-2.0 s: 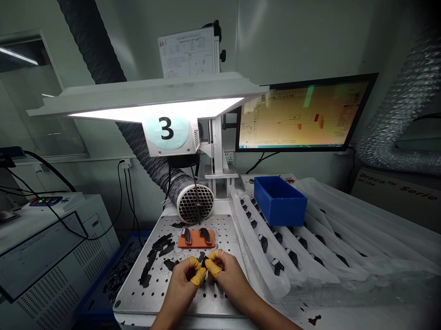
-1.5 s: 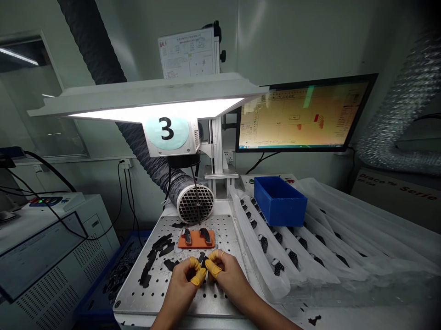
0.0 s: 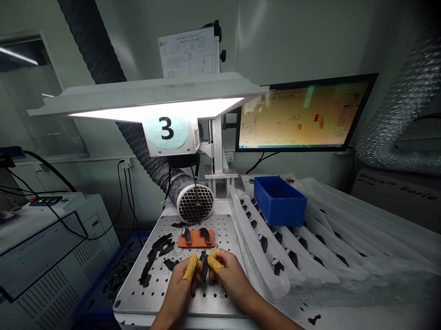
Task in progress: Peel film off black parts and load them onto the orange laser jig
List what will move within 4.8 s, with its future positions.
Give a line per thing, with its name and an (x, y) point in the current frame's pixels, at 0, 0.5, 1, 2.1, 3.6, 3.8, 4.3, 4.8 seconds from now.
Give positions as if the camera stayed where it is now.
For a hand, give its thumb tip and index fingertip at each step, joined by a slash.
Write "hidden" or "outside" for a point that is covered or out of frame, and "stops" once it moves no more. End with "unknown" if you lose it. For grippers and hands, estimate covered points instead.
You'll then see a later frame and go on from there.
left hand: (197, 260)/(198, 280) (208, 267)/(204, 279) (206, 268)/(202, 277) (209, 267)/(204, 278) (203, 271)/(201, 279) (202, 270)/(200, 279) (182, 260)/(187, 267) (177, 238)/(179, 242)

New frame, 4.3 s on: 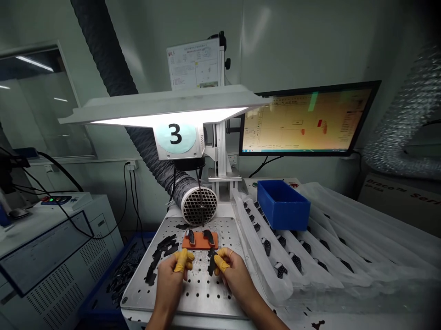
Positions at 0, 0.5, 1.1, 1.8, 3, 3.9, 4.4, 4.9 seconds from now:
black plastic part: (212, 261) (214, 262) (215, 261) (210, 271) (189, 235) stops
black patterned plastic part: (191, 237) (191, 237) (192, 233) (205, 258) (207, 267) (207, 267) stops
left hand: (187, 261)/(192, 268) (182, 239)/(183, 243) (192, 234)/(188, 234) (208, 270)/(204, 261) (190, 236)/(186, 233) (190, 240)/(186, 240) (182, 236)/(181, 230) (161, 264)/(170, 261)
right hand: (214, 255)/(217, 262) (216, 254)/(218, 261) (217, 253)/(219, 260) (211, 262)/(209, 266) (212, 273)/(205, 260) (213, 276)/(208, 264) (214, 270)/(211, 257) (213, 270)/(210, 264)

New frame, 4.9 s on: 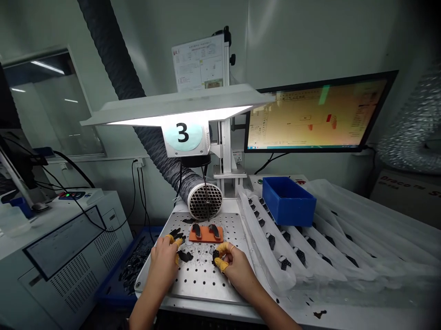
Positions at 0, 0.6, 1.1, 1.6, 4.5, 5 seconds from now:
black patterned plastic part: (216, 256) (227, 242) (195, 192) (195, 187) hidden hidden
black plastic part: (185, 257) (203, 257) (217, 257) (216, 258) (217, 258) (214, 247)
left hand: (171, 254)/(178, 252) (203, 255)/(208, 256) (214, 264)/(214, 257) (211, 264)/(211, 262) (213, 262)/(209, 264) (212, 252)/(206, 254)
right hand: (219, 261)/(216, 255) (228, 235)/(230, 238) (201, 190)/(199, 189) (203, 190)/(200, 188) (323, 181)/(320, 184) (221, 249)/(219, 250)

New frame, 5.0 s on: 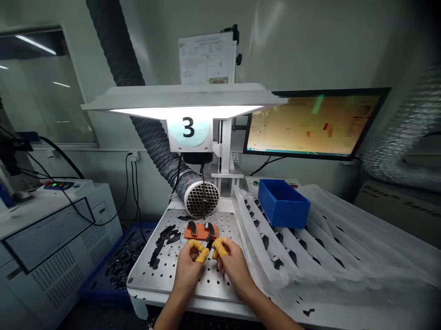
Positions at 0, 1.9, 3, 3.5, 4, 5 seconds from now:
black plastic part: (209, 245) hidden hidden outside (208, 275) (211, 244)
right hand: (217, 247)/(215, 248) outside unknown

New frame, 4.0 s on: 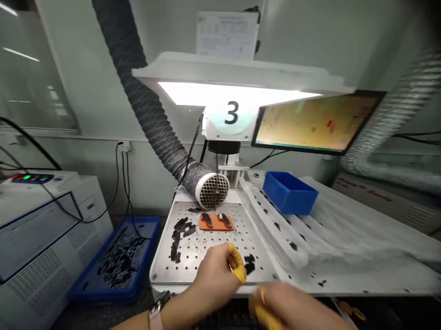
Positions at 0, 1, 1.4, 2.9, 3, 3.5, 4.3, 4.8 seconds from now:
black plastic part: (249, 265) (234, 235) stops
left hand: (239, 274)/(241, 272) (239, 244)/(233, 245) (230, 239)/(231, 249) (238, 240)/(232, 247) (237, 240)/(231, 246) (236, 246)/(234, 252) stops
right hand: (265, 285)/(265, 296) (235, 236)/(234, 239) (233, 236)/(233, 240) (233, 245)/(233, 244) (232, 247)/(233, 245) (233, 240)/(235, 244) stops

